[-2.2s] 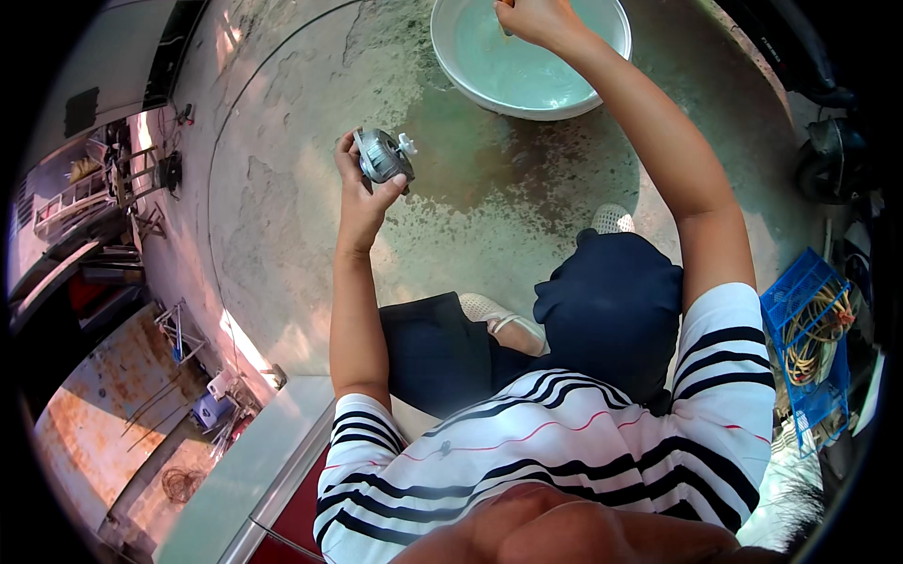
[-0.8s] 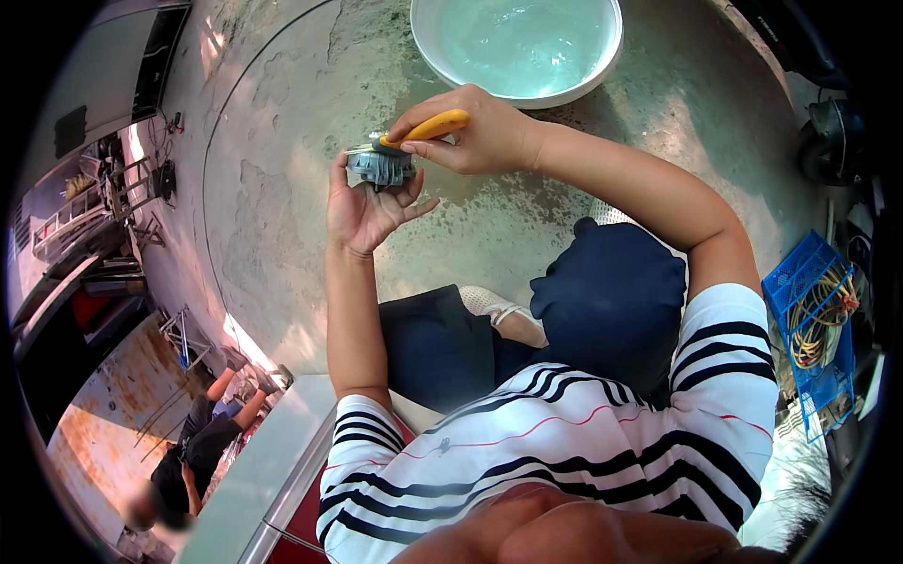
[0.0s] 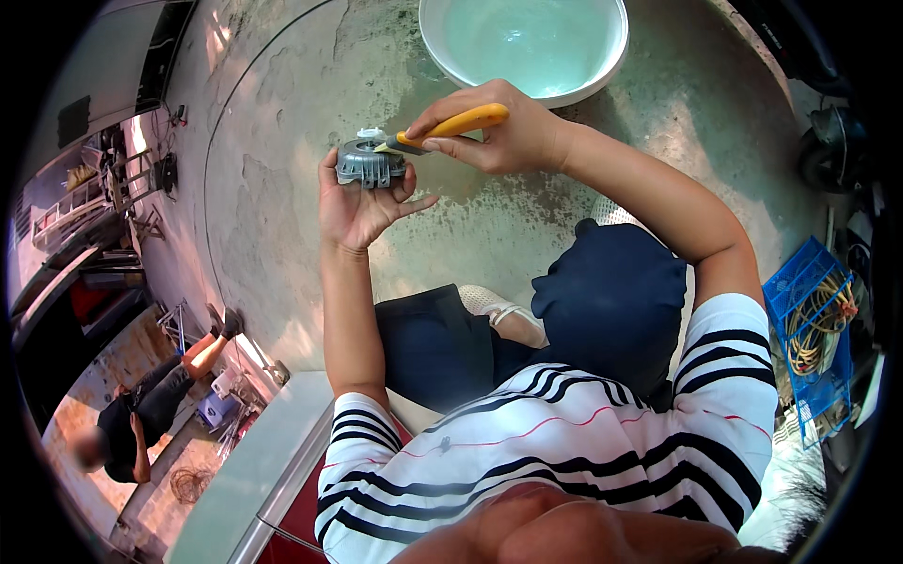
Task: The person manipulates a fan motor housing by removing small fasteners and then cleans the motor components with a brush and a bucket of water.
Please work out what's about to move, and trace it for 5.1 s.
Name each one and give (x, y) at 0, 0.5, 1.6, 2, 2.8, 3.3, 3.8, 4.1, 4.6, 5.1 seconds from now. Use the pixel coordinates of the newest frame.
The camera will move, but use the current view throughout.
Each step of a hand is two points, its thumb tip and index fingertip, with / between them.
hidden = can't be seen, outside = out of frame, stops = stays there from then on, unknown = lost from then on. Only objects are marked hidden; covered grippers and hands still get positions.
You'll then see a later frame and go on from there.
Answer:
gray metal fan motor housing with rotor: (371, 162) (379, 164) (389, 158) (405, 163) (309, 166) (310, 162) (330, 154) (331, 166) stops
yellow-handled paintbrush: (440, 130) outside (402, 74) (423, 61) (724, 1) (720, 128) (717, 152) (783, 56) hidden hidden
left hand: (334, 152)/(393, 140) (336, 152)/(395, 140) (418, 181)/(362, 131) (417, 190)/(386, 133) (335, 172)/(276, 154) (334, 160)/(280, 155) (352, 157)/(301, 148) (352, 165)/(305, 159) (352, 170)/(307, 166) (351, 167)/(304, 167)
right hand: (437, 140)/(421, 130) (519, 4)/(523, 8) (389, 92)/(395, 87) (409, 75)/(414, 67) (729, 4)/outside (712, 122)/(713, 118) (709, 158)/(718, 155) (780, 52)/(788, 53) unknown

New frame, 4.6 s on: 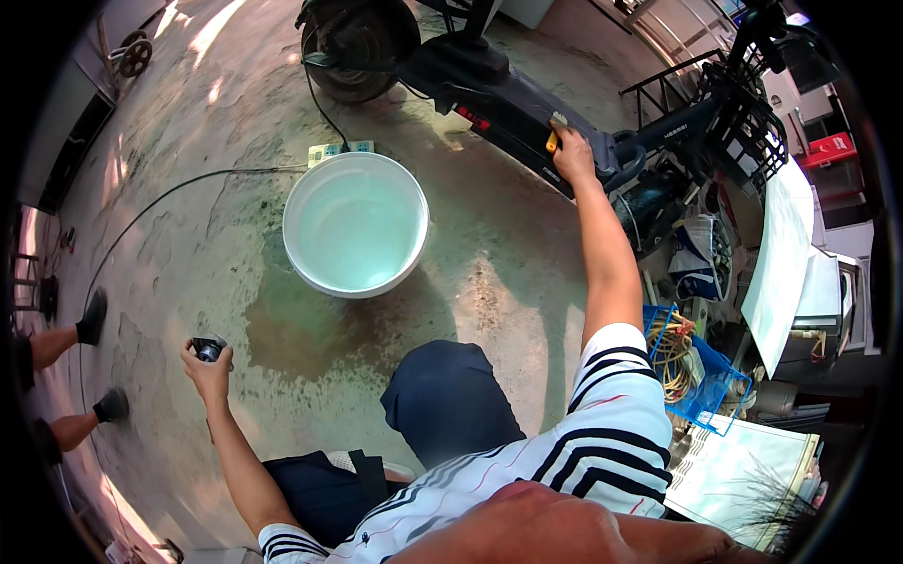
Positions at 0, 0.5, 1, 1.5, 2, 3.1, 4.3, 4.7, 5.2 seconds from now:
gray metal fan motor housing with rotor: (207, 348) (207, 349) (199, 358) (194, 368) (193, 375) (216, 354) (263, 352) (313, 325) (400, 303)
left hand: (225, 349)/(187, 340) (225, 347)/(185, 341) (220, 360)/(174, 351) (218, 373)/(167, 354) (216, 382)/(167, 363) (217, 367)/(196, 333) (286, 373)/(246, 316) (326, 348)/(296, 284) (406, 338)/(397, 244)
right hand: (560, 142)/(554, 122) (452, 153)/(440, 147) (359, 232)/(371, 232) (393, 212)/(388, 197) (379, 175)/(376, 163) (362, 200)/(355, 193) (500, 281)/(504, 260) (406, 313)/(395, 259) (420, 343)/(400, 249)

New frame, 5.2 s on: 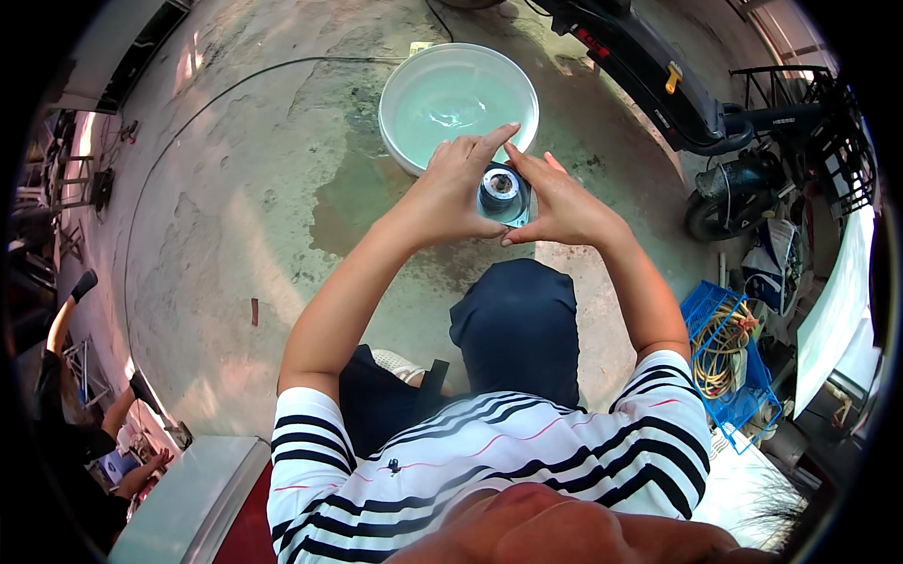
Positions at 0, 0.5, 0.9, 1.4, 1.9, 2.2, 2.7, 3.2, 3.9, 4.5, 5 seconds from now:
gray metal fan motor housing with rotor: (502, 193) (578, 187) (605, 183) (635, 172) (645, 169) (647, 159) (640, 173) (627, 181) (432, 92) (340, 200) (384, 235)
left hand: (501, 230)/(516, 128) (503, 108)/(492, 87) (452, 145)/(443, 147) (468, 144)/(455, 145) (461, 177)/(447, 176) (462, 152)/(444, 158) (452, 88)/(492, 105) (481, 132)/(467, 127) (384, 143)/(373, 185) (286, 248)/(280, 244) (288, 306)/(283, 320)
right hand: (511, 242)/(511, 140) (563, 219)/(579, 170) (589, 203)/(610, 169) (632, 191)/(625, 169) (662, 186)/(627, 168) (642, 177)/(636, 161) (632, 191)/(632, 173) (618, 209)/(621, 180) (433, 139)/(433, 101) (329, 241)/(351, 171) (368, 274)/(404, 216)

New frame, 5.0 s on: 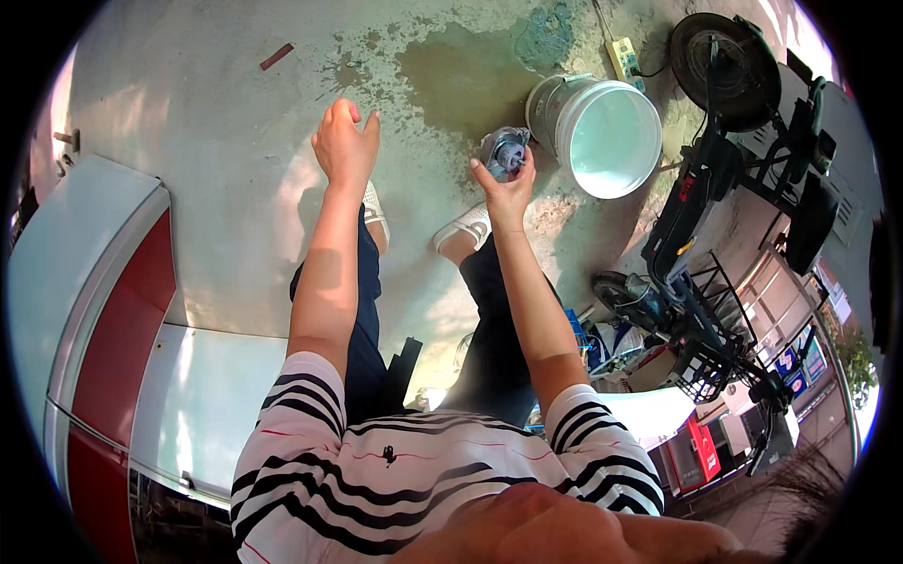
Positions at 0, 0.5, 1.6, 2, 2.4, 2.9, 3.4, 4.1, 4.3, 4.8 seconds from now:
gray metal fan motor housing with rotor: (505, 152) (602, 265) hidden hidden hidden hidden hidden hidden hidden hidden
left hand: (375, 116)/(355, 121) (179, 307)/(208, 320) (54, 237)/(65, 236) unknown
right hand: (475, 167)/(522, 151) (556, 281)/(626, 258) unknown

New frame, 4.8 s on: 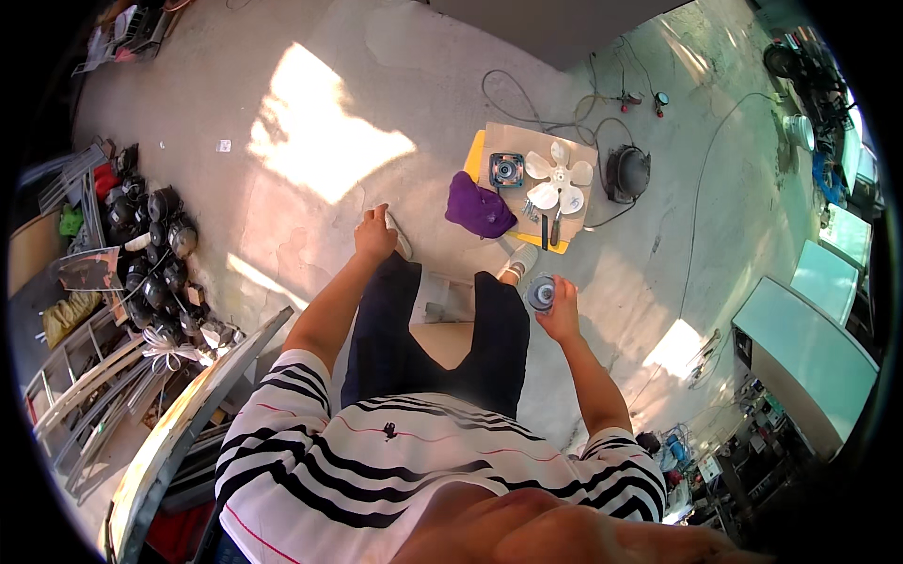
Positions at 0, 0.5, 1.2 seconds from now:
gray metal fan motor housing with rotor: (543, 293) (483, 264) (478, 255)
left hand: (389, 231)/(384, 206) (446, 292)/(450, 276) (443, 236)/(443, 219)
right hand: (540, 311)/(555, 276) (488, 277)/(490, 248) (486, 267)/(481, 241)

